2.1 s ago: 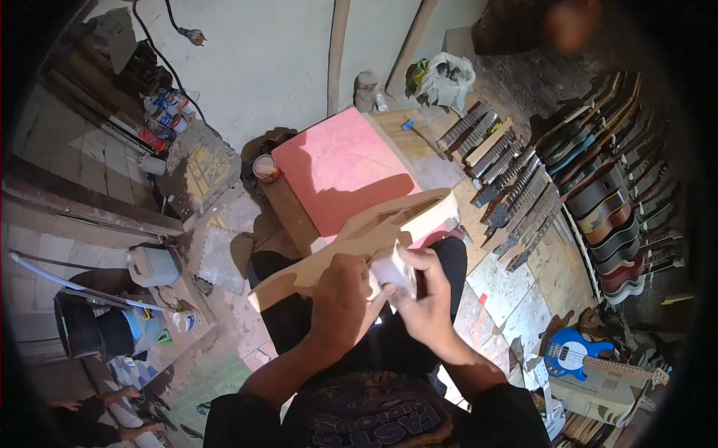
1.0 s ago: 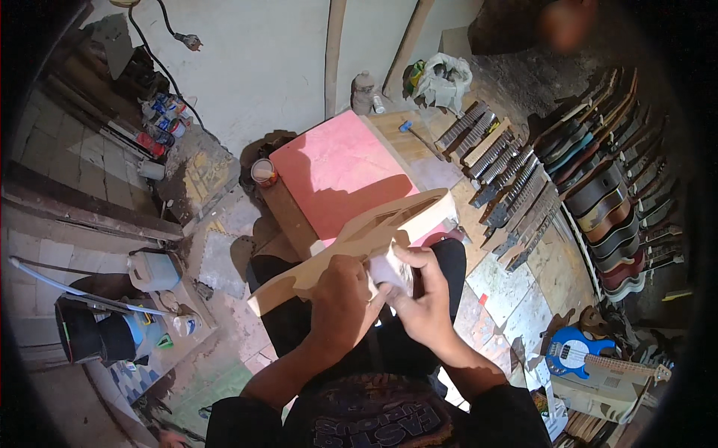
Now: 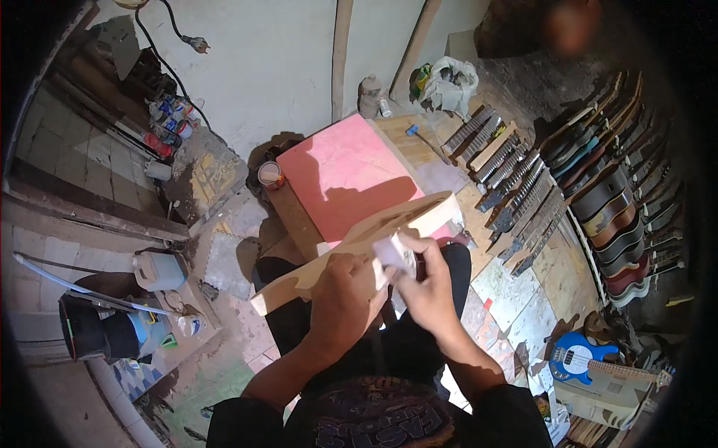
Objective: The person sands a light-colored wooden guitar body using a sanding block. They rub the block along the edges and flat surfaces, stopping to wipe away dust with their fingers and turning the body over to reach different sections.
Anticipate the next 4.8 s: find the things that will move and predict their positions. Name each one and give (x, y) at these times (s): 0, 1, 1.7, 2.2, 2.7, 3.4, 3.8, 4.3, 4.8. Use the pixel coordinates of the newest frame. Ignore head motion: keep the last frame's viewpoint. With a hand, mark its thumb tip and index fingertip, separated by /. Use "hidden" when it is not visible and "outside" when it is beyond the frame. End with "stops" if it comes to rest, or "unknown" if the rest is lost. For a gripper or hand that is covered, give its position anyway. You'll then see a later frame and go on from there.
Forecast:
light wooden guitar body: (361, 244) (365, 243) (348, 213) (334, 205) (334, 203) (361, 198) (364, 200) (361, 200) (358, 203)
sanding block: (395, 254) (400, 245) (433, 194) (430, 198) (435, 190) (452, 189) (454, 188) (452, 189) (450, 193)
left hand: (380, 288)/(357, 262) (375, 284)/(361, 264) (325, 196)/(307, 182) (354, 187)/(276, 203) (300, 187)/(299, 171) (343, 186)/(340, 158) (350, 194)/(348, 164) (346, 195)/(344, 165) (342, 203)/(336, 177)
right hand: (386, 271)/(398, 243) (398, 254)/(409, 232) (427, 205)/(439, 182) (422, 210)/(442, 188) (428, 199)/(445, 180) (446, 194)/(460, 179) stops

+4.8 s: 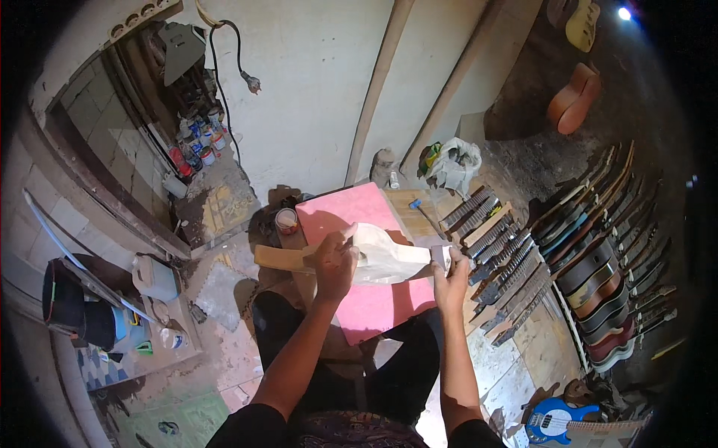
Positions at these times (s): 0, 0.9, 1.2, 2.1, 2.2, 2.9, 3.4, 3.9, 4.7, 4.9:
light wooden guitar body: (363, 256) (361, 255) (360, 270) (368, 274) (356, 271) (404, 263) (398, 263) (417, 263) (415, 284) (409, 285)
sanding block: (441, 259) (437, 259) (431, 263) (437, 293) (426, 295) (491, 289) (510, 266) (497, 236) (474, 251) (444, 286)
left hand: (352, 253)/(351, 230) (360, 261)/(341, 229) (373, 275)/(356, 249) (356, 274)/(338, 255) (334, 262)/(318, 247) (290, 241)/(309, 235) (301, 258)/(315, 249) (347, 253)/(336, 205) (389, 331)/(397, 289) (388, 331)/(396, 290)
right hand: (435, 264)/(450, 252) (430, 264)/(446, 251) (422, 273)/(436, 257) (441, 274)/(435, 274) (429, 273)/(420, 274) (506, 287)/(491, 273) (522, 272)/(509, 250) (496, 241)/(499, 228) (461, 267)/(476, 241) (435, 299)/(453, 265)

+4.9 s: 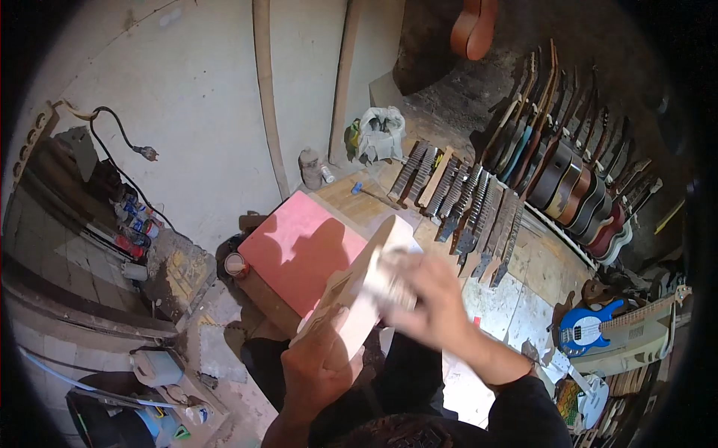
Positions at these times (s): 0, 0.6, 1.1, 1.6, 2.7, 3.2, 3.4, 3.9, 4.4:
light wooden guitar body: (353, 297) (352, 289) (350, 286) (326, 265) (296, 248) (300, 247) (293, 248) (302, 259) (306, 272)
sanding block: (388, 286) (395, 265) (386, 254) (412, 206) (375, 210) (374, 213) (368, 214) (383, 236) (374, 230)
left hand: (355, 347)/(340, 310) (363, 341)/(349, 303) (358, 325)/(342, 289) (309, 280)/(298, 243) (321, 242)/(300, 215) (303, 236)/(277, 210) (335, 254)/(315, 222) (290, 268)/(262, 240) (287, 304)/(255, 289)
right hand: (385, 301)/(387, 261) (397, 269)/(401, 235) (384, 267)/(391, 232) (416, 217)/(408, 195) (367, 226)/(382, 193) (367, 226)/(378, 196) (362, 228)/(374, 196) (374, 241)/(375, 224) (371, 235)/(374, 219)

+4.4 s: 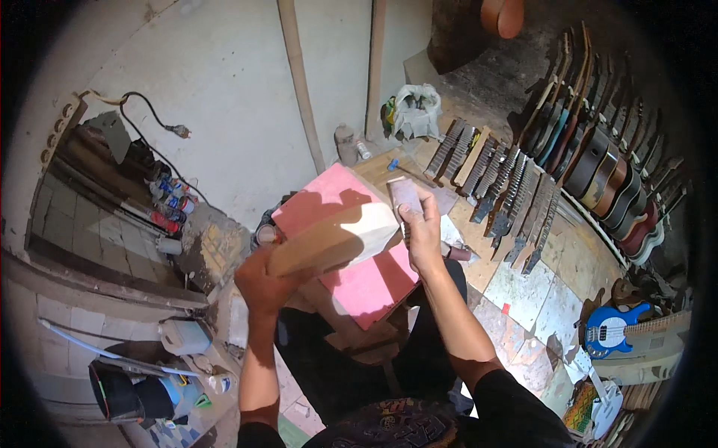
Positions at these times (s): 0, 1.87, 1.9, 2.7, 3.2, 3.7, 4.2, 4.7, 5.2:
light wooden guitar body: (334, 240) (347, 271) (346, 273) (356, 270) (355, 270) (355, 275) (351, 276) (340, 269) (334, 267)
sanding block: (405, 202) (394, 244) (387, 258) (407, 234) (396, 280) (405, 253) (408, 225) (408, 225) (386, 234)
left hand: (314, 270)/(283, 255) (374, 304)/(354, 265) (374, 304)/(352, 265) (388, 292)/(369, 253) (385, 294)/(369, 256) (369, 312)/(360, 272) (340, 317)/(334, 276) (316, 310)/(309, 274) (308, 311)/(297, 275)
right hand: (401, 206)/(405, 191) (385, 259)/(387, 234) (382, 267)/(384, 240) (399, 242)/(402, 227) (395, 288)/(401, 251) (399, 262)/(399, 241) (402, 231)/(410, 214) (404, 232)/(409, 210) (386, 242)/(390, 221)

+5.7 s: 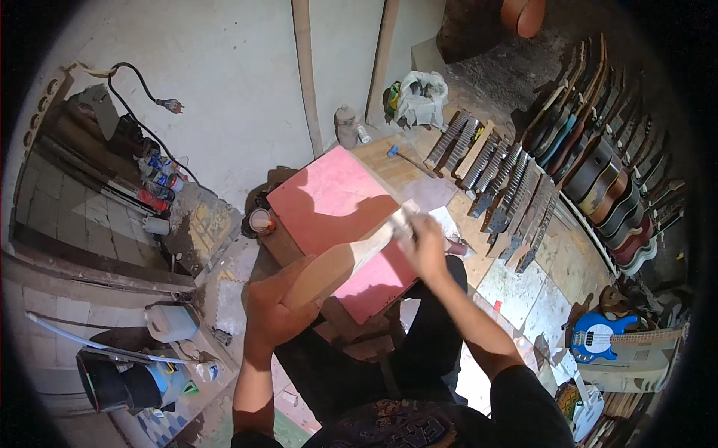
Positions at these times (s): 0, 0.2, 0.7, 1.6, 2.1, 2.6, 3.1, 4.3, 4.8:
light wooden guitar body: (346, 260) (344, 255) (339, 255) (339, 263) (337, 267) (341, 268) (341, 270) (347, 272) (342, 276)
sanding block: (402, 226) (417, 212) (400, 226) (404, 219) (391, 234) (406, 218) (411, 214) (416, 214) (406, 228)
left hand: (321, 299)/(307, 258) (315, 297)/(305, 255) (310, 298)/(299, 256) (312, 306)/(296, 263) (310, 311)/(294, 271) (317, 311)/(305, 272) (313, 316)/(301, 278) (320, 317)/(310, 279) (318, 325)/(311, 287)
right hand: (404, 229)/(410, 211) (413, 217)/(419, 204) (400, 231)/(405, 211) (400, 225)/(407, 203) (391, 238)/(398, 218) (401, 222)/(408, 205) (407, 221)/(414, 205) (408, 224)/(414, 208) (405, 236)/(412, 219)

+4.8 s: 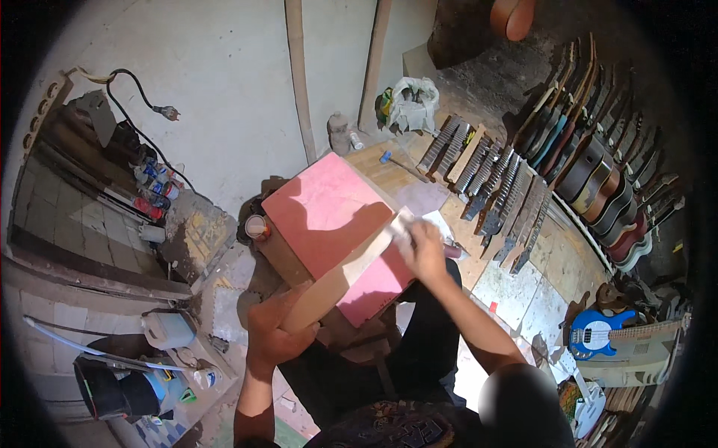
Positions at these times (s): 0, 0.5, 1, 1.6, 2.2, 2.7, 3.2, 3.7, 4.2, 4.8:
sanding block: (401, 231) (389, 241) (410, 221) (404, 224) (400, 228) (409, 219) (391, 234) (380, 244) (383, 243) (398, 228)
left hand: (316, 325)/(308, 288) (319, 320)/(311, 283) (321, 324)/(312, 285) (310, 323)/(304, 286) (315, 317)/(306, 278) (315, 315)/(303, 276) (319, 317)/(305, 280) (322, 310)/(312, 274) (323, 311)/(309, 273) (313, 315)/(302, 274)
right hand: (400, 239)/(406, 221) (387, 249)/(394, 230) (406, 225)/(412, 212) (403, 229)/(410, 213) (399, 231)/(405, 215) (406, 224)/(412, 209) (390, 245)/(392, 223) (374, 253)/(375, 234) (382, 253)/(384, 232) (396, 238)/(401, 219)

